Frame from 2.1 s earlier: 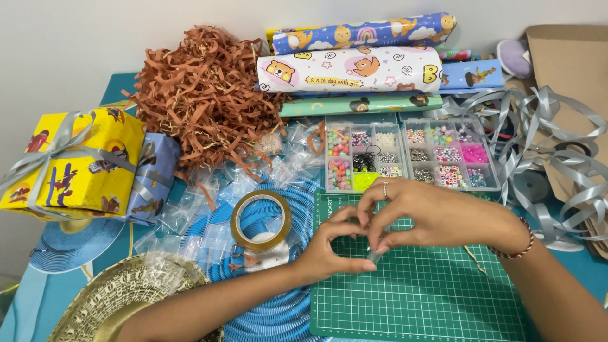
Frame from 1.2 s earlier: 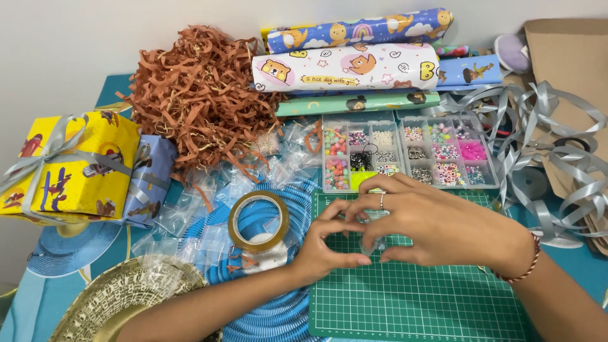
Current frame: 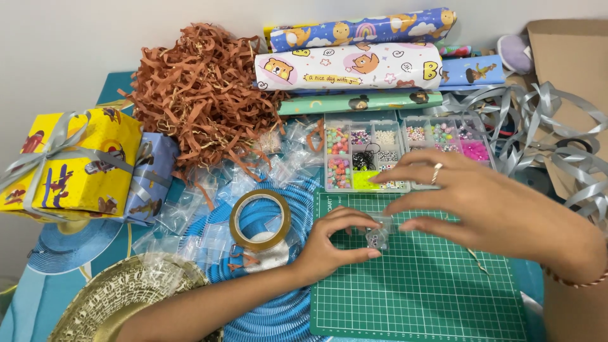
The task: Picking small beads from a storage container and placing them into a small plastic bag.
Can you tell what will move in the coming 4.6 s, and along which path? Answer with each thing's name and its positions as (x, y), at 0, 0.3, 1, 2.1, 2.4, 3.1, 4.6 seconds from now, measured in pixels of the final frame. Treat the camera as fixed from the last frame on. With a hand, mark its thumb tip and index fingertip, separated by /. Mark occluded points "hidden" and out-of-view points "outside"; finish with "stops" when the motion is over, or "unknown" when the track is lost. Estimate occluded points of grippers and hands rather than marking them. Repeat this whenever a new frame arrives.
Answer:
small clear plastic bag with letter beads: (376, 238) (375, 251) (376, 237) (376, 235) (377, 235) (369, 236) (370, 232)
left hand: (378, 254)/(379, 228) (378, 254)/(377, 243) (377, 251)/(378, 228) (376, 249)/(377, 226) (377, 251)/(376, 225) (366, 236)/(372, 228) (373, 243)/(392, 244)
right hand: (406, 233)/(383, 216) (400, 169)/(402, 169) (477, 155)/(462, 168) (482, 166)/(478, 161) (398, 225)/(390, 217) (374, 234)/(369, 231) (387, 225)/(382, 219)

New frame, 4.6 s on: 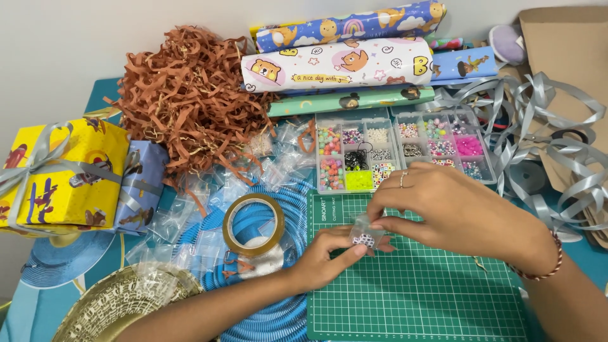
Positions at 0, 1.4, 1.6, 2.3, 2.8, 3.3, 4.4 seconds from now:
small clear plastic bag with letter beads: (364, 236) (376, 258) (377, 260) (378, 256) (377, 255) (376, 255) (368, 250)
left hand: (367, 246)/(388, 246) (378, 268)/(382, 250) (379, 272)/(384, 248) (378, 269)/(384, 245) (378, 268)/(384, 244) (377, 268)/(384, 244) (367, 254)/(373, 236)
right hand: (380, 228)/(375, 222) (468, 158)/(468, 174) (461, 161)/(472, 166) (452, 162)/(445, 174) (454, 167)/(444, 181) (449, 170)/(443, 182) (379, 253)/(373, 254)

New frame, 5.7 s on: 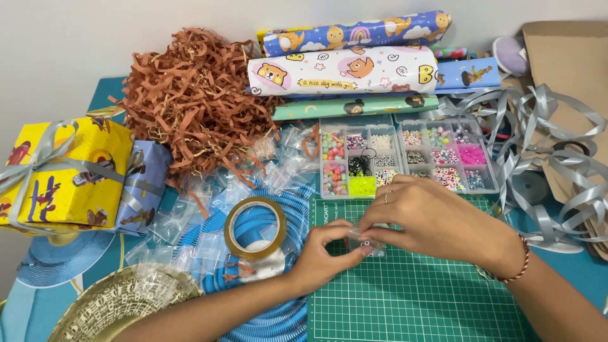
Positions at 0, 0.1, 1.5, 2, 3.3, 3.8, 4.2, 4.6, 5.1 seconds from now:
small clear plastic bag with letter beads: (362, 240) (360, 240) (357, 240) (359, 242) (361, 237) (365, 238) (364, 244) (376, 261) (377, 272)
left hand: (369, 249)/(372, 242) (366, 246)/(369, 243) (364, 248)/(374, 245) (364, 244)/(374, 241) (363, 238)/(382, 245) (366, 243)/(385, 248) (375, 257)/(383, 255) (373, 275)/(382, 257) (372, 293)/(386, 259)
right hand: (363, 241)/(363, 235) (365, 241)/(365, 236) (368, 242)/(369, 243) (371, 242)/(372, 240) (370, 231)/(371, 229) (375, 229)/(373, 226) (374, 237)/(377, 237) (387, 258)/(388, 261) (388, 277)/(375, 283)

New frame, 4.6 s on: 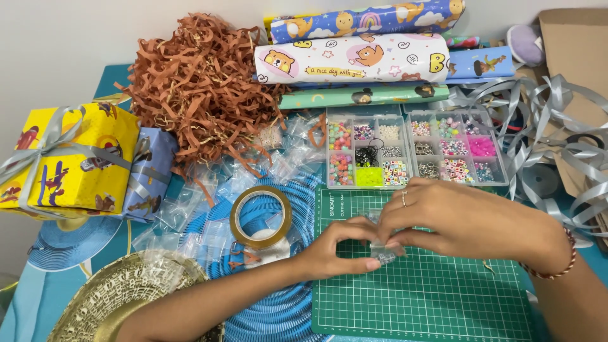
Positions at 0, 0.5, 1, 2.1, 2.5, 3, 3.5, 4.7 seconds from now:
small clear plastic bag with letter beads: (382, 251) (383, 262) (385, 268) (384, 271) (384, 273) (379, 265) (382, 260) (384, 259)
left hand: (378, 265)/(387, 247) (377, 283)/(391, 249) (376, 288)/(390, 259) (376, 293)/(395, 253) (377, 294)/(389, 265) (380, 278)/(385, 259) (383, 281)/(389, 250) (386, 280)/(393, 253)
right hand: (393, 248)/(394, 251) (394, 267)/(381, 272) (395, 268)/(385, 273) (392, 279)/(382, 279) (390, 281)/(385, 287) (424, 181)/(413, 176) (466, 156)/(461, 165) (466, 159)/(464, 156)

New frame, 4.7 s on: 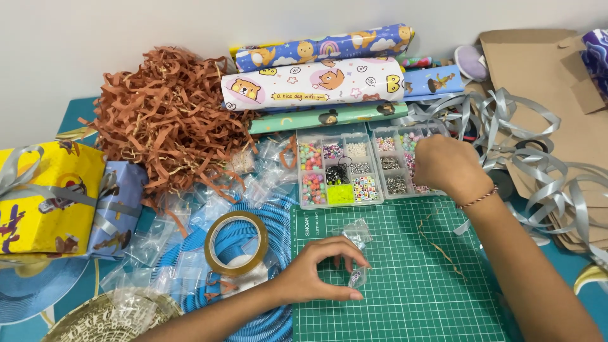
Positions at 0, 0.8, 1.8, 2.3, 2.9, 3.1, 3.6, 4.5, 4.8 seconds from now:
small clear plastic bag with letter beads: (357, 276) (356, 276) (356, 275) (356, 270) (345, 250) (344, 251) (341, 236) (356, 240) (354, 239)
left hand: (360, 296)/(366, 268) (359, 296)/(365, 266) (359, 294)/(364, 265) (359, 290)/(356, 264) (352, 258)/(361, 246) (351, 253)/(361, 254) (331, 236)/(353, 216) (344, 247)/(344, 245) (345, 243)/(345, 243)
right hand: (429, 170)/(428, 167) (436, 169)/(420, 183) (433, 173)/(422, 190) (363, 260)/(361, 260) (346, 247)/(345, 247) (341, 247)/(343, 248) (375, 219)/(369, 225) (368, 244)/(361, 245) (366, 246)/(362, 245)

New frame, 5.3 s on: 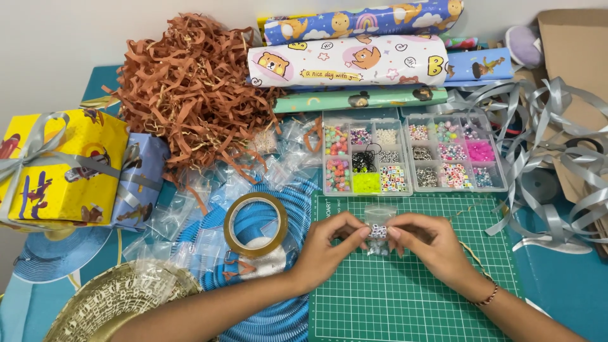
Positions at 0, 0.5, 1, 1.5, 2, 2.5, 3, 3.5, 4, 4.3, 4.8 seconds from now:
small clear plastic bag with letter beads: (378, 229) (375, 231) (368, 230) (368, 237) (371, 241) (381, 242) (378, 245) (384, 241) (378, 240) stops
left hand: (369, 233)/(369, 235) (369, 232)/(370, 232) (375, 243)/(374, 233) (377, 252)/(380, 241) (381, 257)/(385, 242) (375, 240)/(372, 246) (372, 245)/(372, 243) (375, 243)/(375, 243) (370, 239)/(371, 238) (376, 247)/(373, 240) (375, 249)/(374, 242)
right hand: (391, 233)/(381, 231) (384, 242)/(379, 235) (385, 240)/(382, 234) (381, 249)/(378, 240) (383, 247)/(380, 239) (391, 239)/(389, 234) (386, 247)/(384, 239) (392, 239)/(390, 234) (386, 246)/(381, 239) (385, 245)/(382, 240) (389, 238)/(383, 241)

